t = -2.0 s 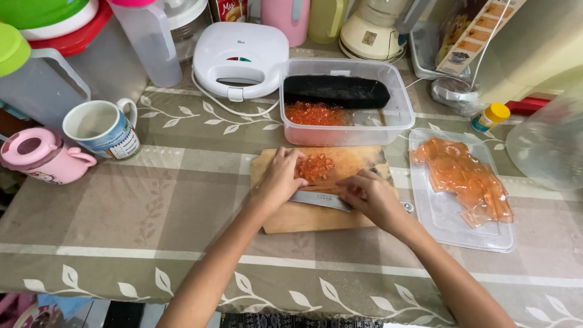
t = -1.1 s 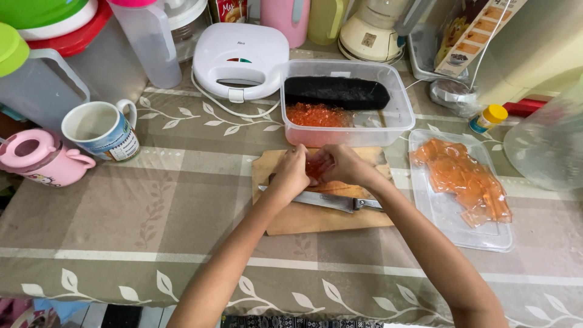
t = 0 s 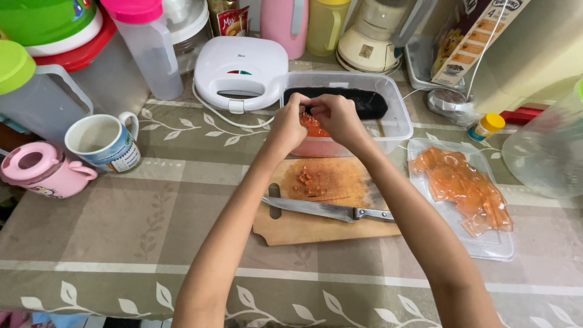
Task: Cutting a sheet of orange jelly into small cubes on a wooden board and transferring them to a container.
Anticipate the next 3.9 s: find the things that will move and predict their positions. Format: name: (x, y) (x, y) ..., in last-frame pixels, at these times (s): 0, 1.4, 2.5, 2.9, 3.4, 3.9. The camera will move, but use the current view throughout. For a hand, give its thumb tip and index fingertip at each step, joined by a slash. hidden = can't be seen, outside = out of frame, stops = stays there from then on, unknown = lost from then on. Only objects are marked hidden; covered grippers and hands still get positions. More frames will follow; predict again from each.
small bunch of orange jelly bits: (310, 180) (315, 186) (308, 116) hidden hidden hidden
left hand: (304, 126)/(309, 103) (312, 200)/(307, 174) (303, 123)/(311, 101) (303, 142)/(302, 129) (300, 170)/(299, 161) (320, 131)/(312, 114)
right hand: (319, 119)/(310, 102) (323, 194)/(314, 180) (313, 114)/(304, 109) (320, 153)/(312, 149) (305, 194)/(304, 191) (317, 192)/(313, 189)

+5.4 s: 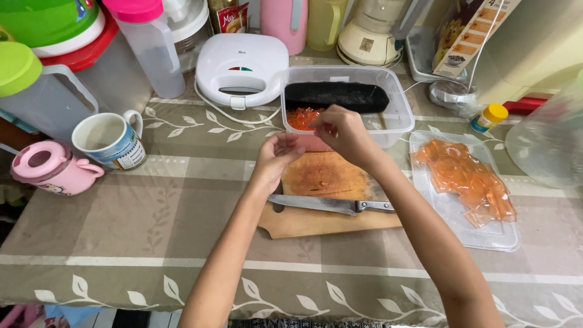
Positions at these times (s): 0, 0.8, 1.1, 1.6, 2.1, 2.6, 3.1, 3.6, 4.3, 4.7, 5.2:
rectangular piece of orange jelly: hidden hidden hidden hidden hidden (464, 181) (461, 178) (468, 175) (358, 180) (333, 179) (327, 180)
left hand: (306, 149)/(295, 135) (312, 119)/(313, 98) (304, 112)/(315, 99) (306, 119)/(317, 106) (343, 129)/(356, 104) (445, 186)/(458, 172) (447, 187)/(459, 168) (451, 183)/(461, 164) (348, 180)/(345, 173) (320, 184)/(320, 172) (295, 155)/(294, 148)
right hand: (318, 132)/(313, 129) (327, 188)/(322, 190) (331, 128)/(327, 121) (333, 125)/(326, 117) (441, 157)/(438, 150) (461, 196)/(467, 174) (459, 192)/(461, 175) (476, 174)/(473, 172) (369, 181)/(366, 164) (344, 185)/(340, 169) (357, 212)/(357, 204)

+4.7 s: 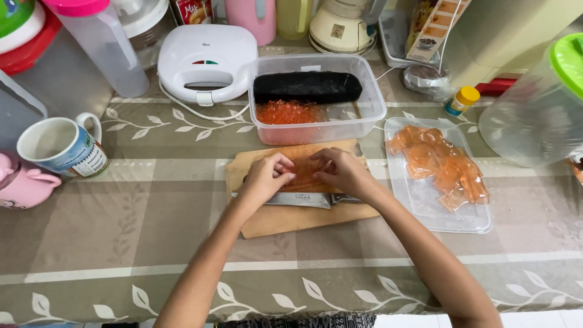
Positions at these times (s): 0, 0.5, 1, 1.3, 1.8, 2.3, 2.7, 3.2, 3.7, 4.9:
steel kitchen knife: (313, 200) (316, 201) (321, 165) (316, 158) (317, 163) (315, 163) (321, 161) (321, 163) (316, 167) (317, 170)
left hand: (292, 177)/(292, 165) (261, 150)/(260, 142) (285, 158)/(285, 149) (316, 194)/(313, 176) (318, 198)/(312, 175) (317, 198)/(312, 176) (318, 200)/(316, 176) (317, 198)/(314, 178) (317, 198)/(313, 178) (313, 197)/(310, 184)
right hand: (316, 177)/(311, 161) (328, 204)/(328, 196) (333, 165)/(333, 165) (327, 155)/(322, 154) (328, 158)/(323, 160) (324, 157)/(323, 163) (332, 156)/(331, 159) (332, 158)/(329, 161) (327, 161)/(325, 165) (328, 166)/(327, 168)

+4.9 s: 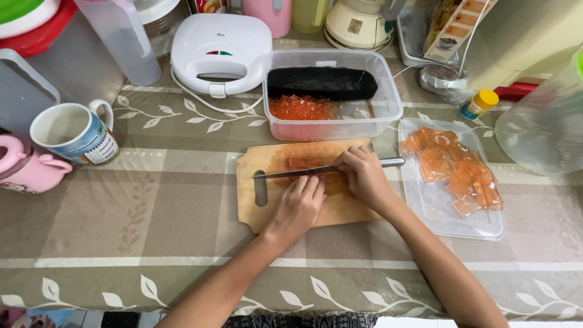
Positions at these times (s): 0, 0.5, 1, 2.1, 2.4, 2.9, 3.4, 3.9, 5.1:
steel kitchen knife: (328, 169) (332, 167) (329, 171) (333, 167) (333, 163) (335, 175) (335, 163) (360, 187) (338, 220)
left hand: (324, 196)/(321, 183) (325, 197)/(321, 183) (322, 197)/(320, 188) (323, 196)/(319, 185) (321, 195)/(321, 185) (283, 157)/(287, 147) (285, 161)/(292, 152) (307, 170)/(307, 167) (315, 170)/(317, 167)
right hand: (340, 165)/(339, 167) (345, 161)/(344, 165) (344, 165)/(340, 170) (343, 162)/(343, 165) (345, 159)/(344, 163) (348, 167)/(348, 171) (347, 159)/(348, 161) (372, 196)/(371, 190) (341, 225)/(334, 198)

